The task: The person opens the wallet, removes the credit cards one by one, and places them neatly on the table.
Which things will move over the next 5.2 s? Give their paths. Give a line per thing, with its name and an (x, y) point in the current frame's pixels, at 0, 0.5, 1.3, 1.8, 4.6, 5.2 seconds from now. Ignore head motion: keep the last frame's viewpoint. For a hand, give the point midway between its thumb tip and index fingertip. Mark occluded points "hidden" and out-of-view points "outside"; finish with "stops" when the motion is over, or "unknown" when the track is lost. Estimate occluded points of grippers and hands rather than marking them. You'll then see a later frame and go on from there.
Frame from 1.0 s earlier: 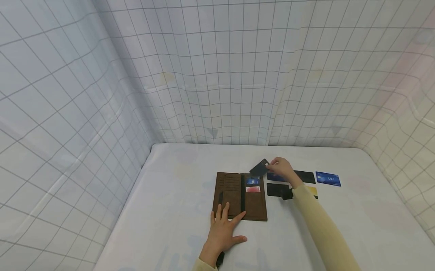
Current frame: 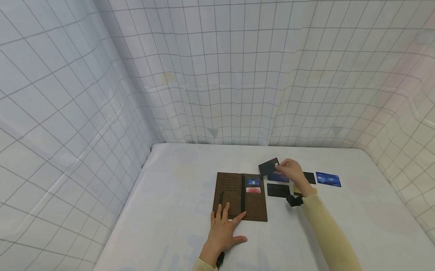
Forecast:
black card with chip: (269, 167) (281, 165) (316, 177) (330, 189) (332, 197) (334, 198)
right hand: (271, 167) (284, 166) (319, 180) (333, 192) (337, 201) (299, 184)

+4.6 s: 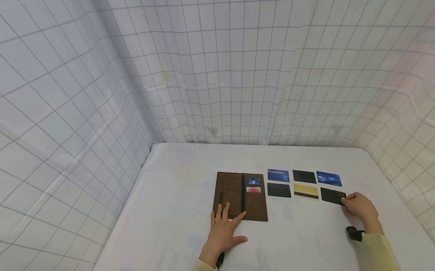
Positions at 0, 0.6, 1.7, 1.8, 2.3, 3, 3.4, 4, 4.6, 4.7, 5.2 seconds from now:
right hand: (338, 201) (299, 183) (254, 180) (253, 180) (252, 180) (251, 176) (251, 177) (251, 172) stops

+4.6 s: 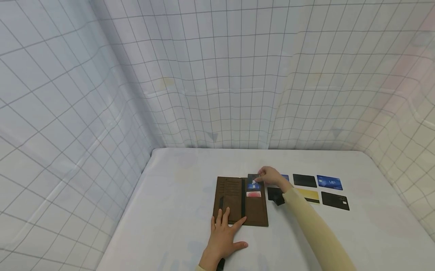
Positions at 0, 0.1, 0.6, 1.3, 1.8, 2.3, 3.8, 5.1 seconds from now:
dark gray VIP card: (254, 179) (254, 179) (254, 179) (257, 175) (258, 175) (261, 174) (281, 191) (283, 208)
right hand: (250, 177) (250, 177) (250, 175) (256, 171) (259, 171) (263, 171) (286, 191) (288, 212)

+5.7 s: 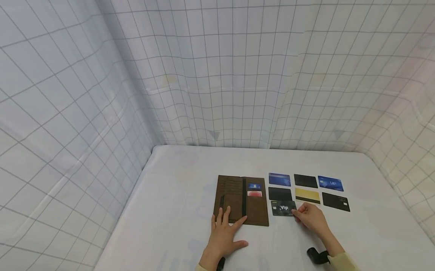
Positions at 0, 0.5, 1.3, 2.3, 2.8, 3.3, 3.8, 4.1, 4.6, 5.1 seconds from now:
right hand: (289, 213) (289, 214) (288, 213) (257, 191) (252, 187) (252, 188) (252, 186) stops

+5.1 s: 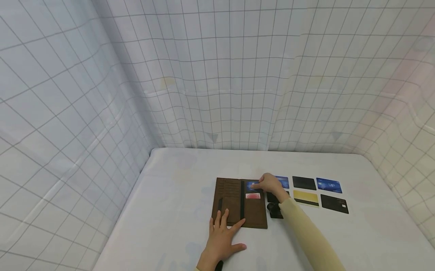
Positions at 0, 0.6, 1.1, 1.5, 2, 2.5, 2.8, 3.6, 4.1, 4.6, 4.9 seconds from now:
blue VIP card: (253, 186) (254, 184) (253, 184) (254, 185) (254, 182) (255, 181) (256, 180) (261, 180) (264, 179) (269, 175) (276, 172)
right hand: (250, 186) (249, 181) (249, 181) (249, 181) (251, 177) (252, 174) (254, 174) (262, 176) (265, 176) (272, 175) (279, 173)

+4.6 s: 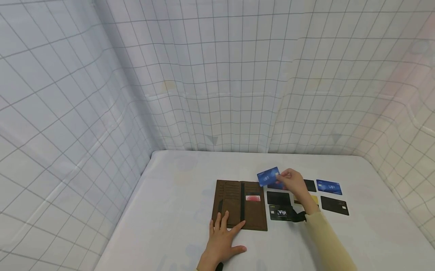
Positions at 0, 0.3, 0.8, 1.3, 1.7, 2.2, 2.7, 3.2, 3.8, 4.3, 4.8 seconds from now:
blue VIP card: (268, 177) (275, 174) (294, 184) (306, 200) (310, 208) (310, 212) stops
right hand: (272, 176) (279, 175) (299, 187) (311, 202) (315, 210) (315, 217) (314, 218) (314, 219) (310, 216) (269, 202) (254, 196)

